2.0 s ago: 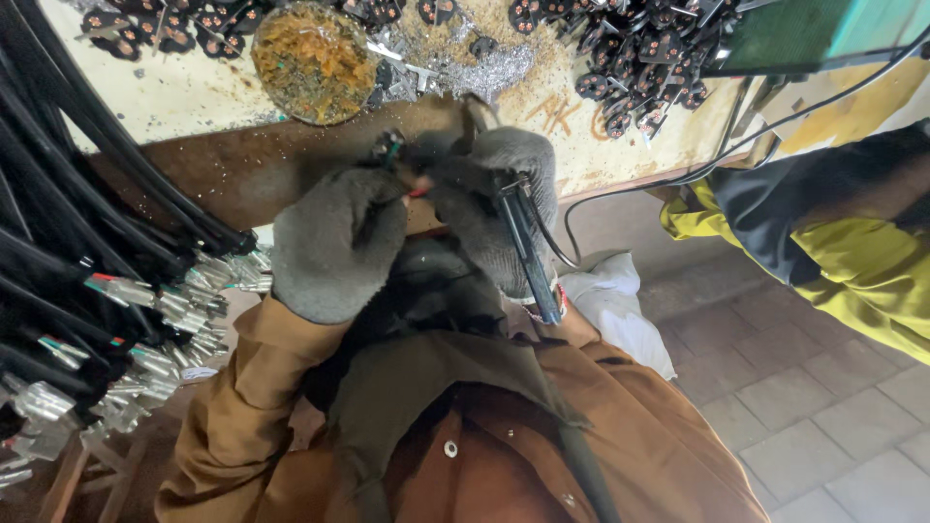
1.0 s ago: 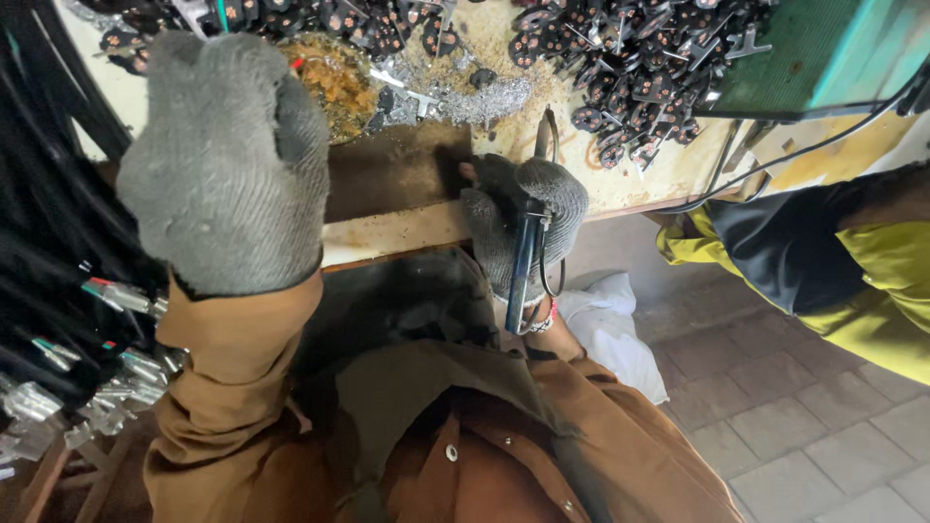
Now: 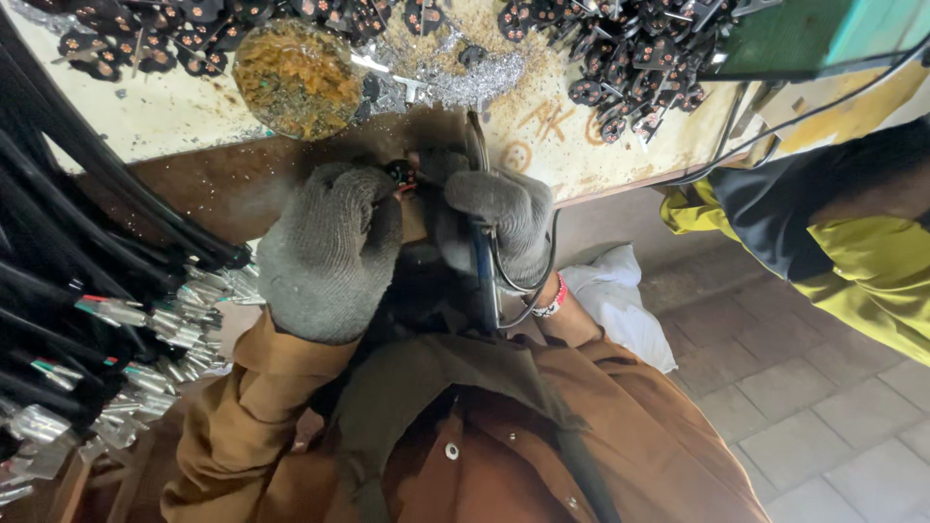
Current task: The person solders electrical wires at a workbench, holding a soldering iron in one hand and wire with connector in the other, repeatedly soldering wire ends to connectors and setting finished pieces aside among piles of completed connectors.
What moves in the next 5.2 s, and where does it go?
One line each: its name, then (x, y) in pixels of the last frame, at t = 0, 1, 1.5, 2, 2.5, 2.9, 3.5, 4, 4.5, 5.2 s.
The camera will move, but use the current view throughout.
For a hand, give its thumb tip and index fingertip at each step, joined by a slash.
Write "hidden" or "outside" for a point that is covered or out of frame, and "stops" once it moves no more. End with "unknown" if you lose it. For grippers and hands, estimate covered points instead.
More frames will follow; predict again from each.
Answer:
blue-handled soldering iron: (482, 232) (480, 222) (481, 260) (473, 265) (474, 256) (468, 261) (467, 253) (475, 262) (472, 258) (502, 255)
left hand: (392, 200)/(381, 188) (397, 189)/(384, 181) (405, 199)/(388, 186) (409, 214)/(398, 187) (400, 203)/(394, 189) (405, 216)/(396, 195) (412, 213)/(397, 187) (403, 203)/(393, 198) (402, 202)/(397, 190) (395, 196)/(392, 186)
right hand: (428, 228)/(443, 184) (430, 205)/(458, 175) (455, 264)/(468, 252) (459, 274)/(457, 259) (451, 252)/(464, 240) (454, 270)/(446, 251) (447, 259)/(445, 238) (463, 281)/(465, 267) (456, 256)/(462, 261) (460, 235)/(473, 220)

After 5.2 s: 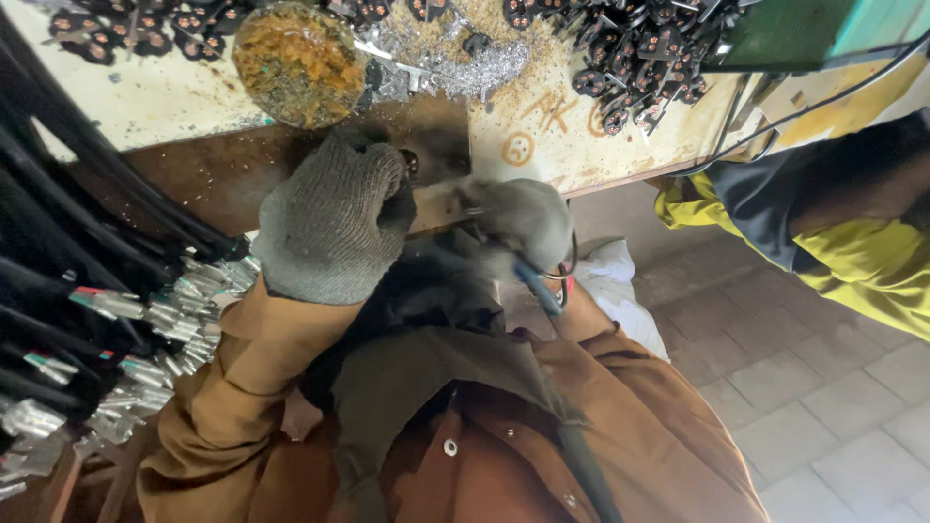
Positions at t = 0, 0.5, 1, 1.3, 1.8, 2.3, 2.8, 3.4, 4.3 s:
blue-handled soldering iron: (503, 247) (560, 218) (526, 211) (486, 188) (449, 216) (516, 186) (494, 217) (587, 255) (528, 207)
black cable with attached connector: (407, 163) (408, 164) (380, 163) (376, 161) (376, 164) (377, 161) (377, 163) (419, 170) (413, 176)
round black connector with metal pin: hidden hidden (435, 143) (438, 139) (441, 107) (455, 132) (440, 125) stops
left hand: (396, 187)/(393, 176) (401, 188)/(391, 184) (384, 184)/(369, 176) (370, 176)/(351, 180) (377, 185)/(361, 169) (375, 172)/(354, 180) (371, 180)/(353, 176) (410, 183)/(395, 188) (400, 211)/(393, 200)
right hand: (460, 227)/(474, 212) (485, 191)/(512, 181) (468, 166)/(496, 160) (425, 154)/(456, 133) (440, 190)/(432, 158) (449, 157)/(489, 120) (457, 182)/(465, 155) (525, 208)/(521, 234) (457, 183)/(477, 171)

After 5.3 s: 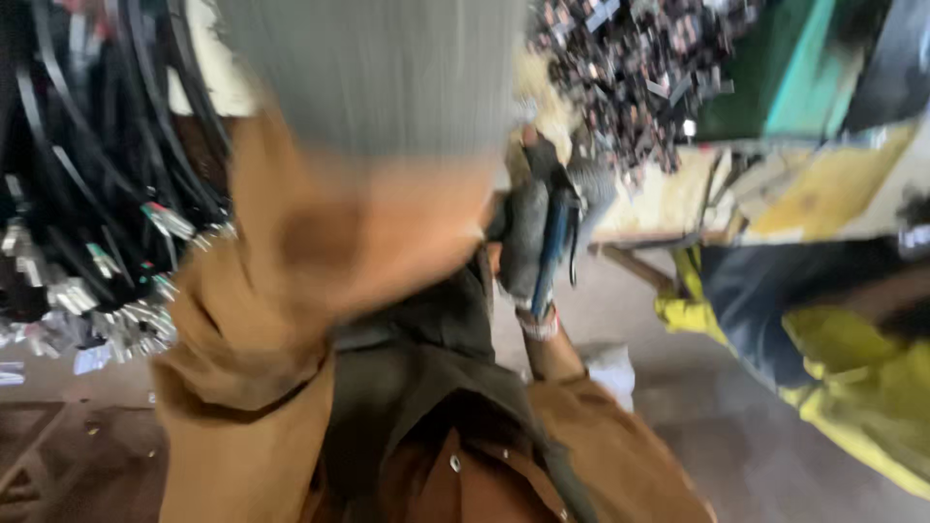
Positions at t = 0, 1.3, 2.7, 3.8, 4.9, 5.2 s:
blue-handled soldering iron: (561, 211) (502, 271) (501, 255) (520, 248) (491, 277) (490, 276)
black cable with colored wire ends: hidden (382, 158) (410, 236) (422, 243) (411, 193) (413, 193)
round black connector with metal pin: (461, 151) (461, 151) (461, 151) (461, 151) (426, 175) (426, 176)
right hand: (519, 188)/(533, 156) (460, 217)/(444, 194) (423, 250)/(439, 229) (450, 227)/(471, 202) (452, 261)/(474, 235) (452, 266)/(469, 243)

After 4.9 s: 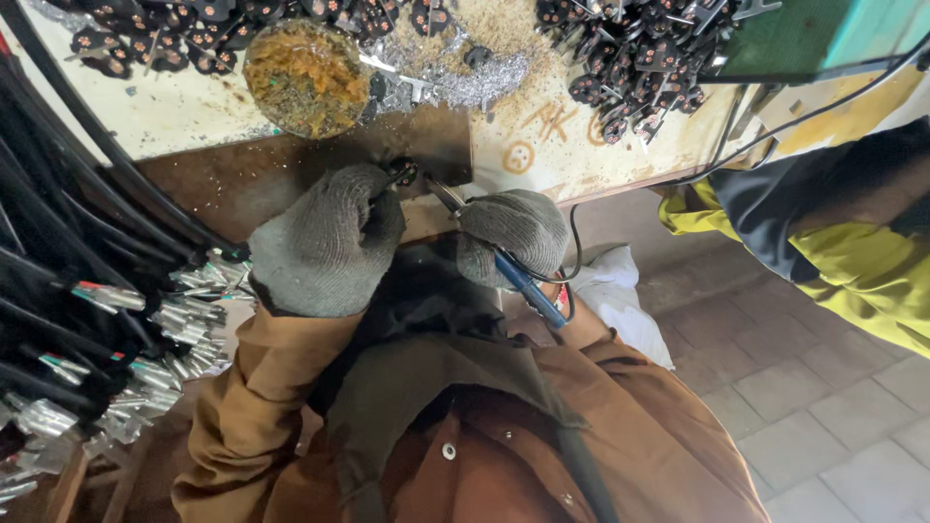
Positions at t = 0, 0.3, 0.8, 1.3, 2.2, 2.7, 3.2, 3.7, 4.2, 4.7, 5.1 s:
blue-handled soldering iron: (494, 253) (493, 252) (494, 254) (469, 260) (487, 248) (470, 249) (546, 230) (596, 268) (495, 195) (496, 235) (514, 229)
black cable with colored wire ends: (389, 186) (391, 184) (394, 184) (397, 182) (401, 182) (401, 175) (399, 180) (393, 187) (395, 199) (397, 210) (411, 211)
round black connector with metal pin: (403, 171) (402, 170) (404, 171) (403, 169) (406, 172) (405, 167) (406, 172) (401, 179) (398, 167) (394, 155) (423, 181)
left hand: (391, 196)/(379, 180) (390, 200)/(381, 182) (389, 202)/(383, 188) (399, 209)/(388, 191) (404, 213)/(393, 191) (403, 210)/(391, 188) (401, 198)/(400, 173) (392, 197)/(389, 192) (406, 190)/(387, 183) (384, 219)/(372, 182) (397, 218)/(397, 200)
right hand: (448, 239)/(469, 210) (449, 245)/(464, 220) (452, 247)/(462, 227) (451, 263)/(445, 243) (454, 250)/(463, 236) (448, 246)/(447, 228) (482, 212)/(495, 218) (503, 209)/(507, 210) (441, 193)/(474, 152) (423, 218)/(453, 190) (426, 221)/(444, 209)

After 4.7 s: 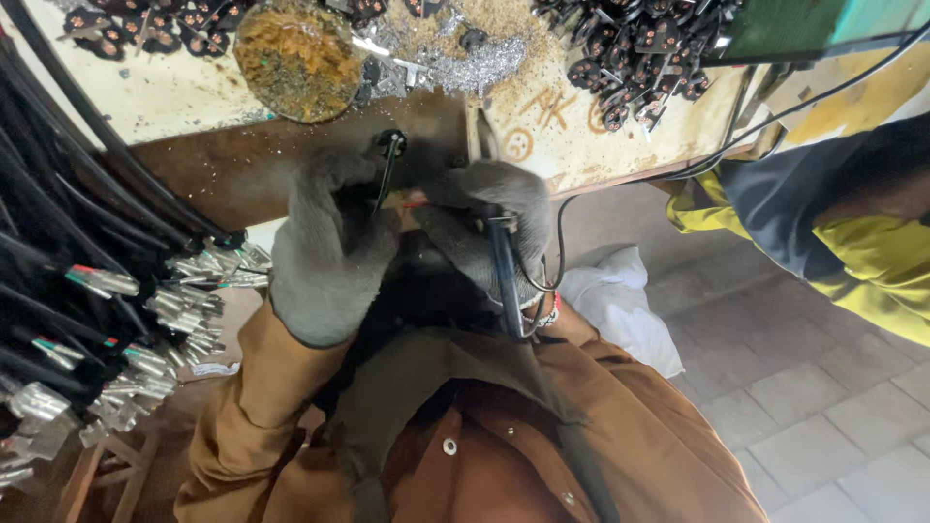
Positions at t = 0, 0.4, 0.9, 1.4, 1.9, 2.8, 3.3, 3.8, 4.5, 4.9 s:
blue-handled soldering iron: (496, 225) (515, 221) (515, 221) (519, 200) (536, 196) (526, 207) (491, 200) (479, 213) (490, 202) (487, 244)
black cable with colored wire ends: (395, 200) (410, 203) (413, 197) (413, 191) (435, 188) (359, 210) (406, 180) (411, 180) (406, 166) (408, 168)
round black connector with metal pin: (391, 142) (420, 168) (416, 158) (390, 142) (414, 148) (321, 157) (411, 159) stops
left hand: (383, 210)/(370, 173) (396, 209)/(395, 191) (401, 199)/(400, 185) (404, 203)/(402, 186) (422, 205)/(413, 189) (356, 199)/(349, 184) (396, 192)/(397, 172) (405, 196)/(402, 179) (397, 183)/(390, 166) (401, 190)/(397, 177)
right hand: (422, 209)/(451, 179) (426, 213)/(443, 200) (430, 202)/(447, 190) (450, 196)/(458, 163) (457, 197)/(466, 177) (483, 172)/(479, 148) (436, 175)/(439, 144) (429, 217)/(455, 167) (436, 200)/(469, 155) (450, 241)/(463, 214)

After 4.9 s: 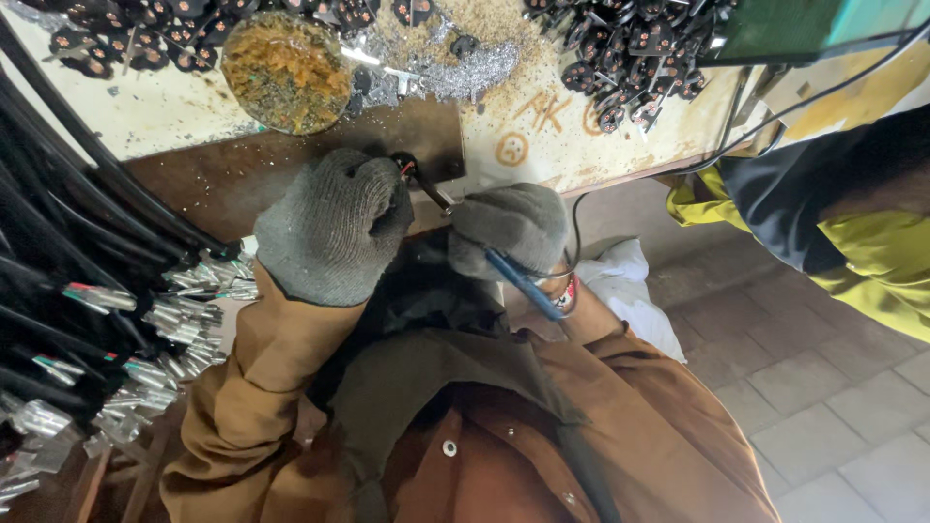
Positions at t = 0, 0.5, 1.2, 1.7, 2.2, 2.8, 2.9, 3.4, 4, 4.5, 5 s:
blue-handled soldering iron: (484, 247) (475, 246) (472, 248) (472, 251) (519, 203) (537, 204) (498, 192) (464, 186) (443, 226) (576, 257) (483, 196)
black cable with colored wire ends: (403, 173) (403, 171) (401, 174) (403, 176) (358, 182) (361, 180) (359, 178) (357, 173) (358, 176) (411, 175) (391, 190)
round black connector with metal pin: (403, 163) (400, 163) (403, 166) (404, 169) (363, 176) (367, 174) (365, 172) (364, 168) (366, 172) (416, 167) hidden
left hand: (395, 195)/(391, 182) (401, 197)/(395, 186) (399, 211)/(395, 184) (402, 209)/(398, 190) (358, 198)/(353, 196) (365, 195)/(351, 191) (365, 194)/(350, 190) (362, 196)/(350, 183) (367, 195)/(350, 191) (410, 196)/(397, 192) (402, 225)/(371, 174)
right hand: (446, 244)/(458, 217) (448, 252)/(454, 224) (461, 270)/(459, 253) (453, 245)/(465, 257) (465, 191)/(480, 185) (454, 153)/(491, 133) (420, 178)/(483, 148) (407, 170)/(454, 140) (429, 185)/(433, 164) (481, 213)/(490, 192) (437, 175)/(457, 152)

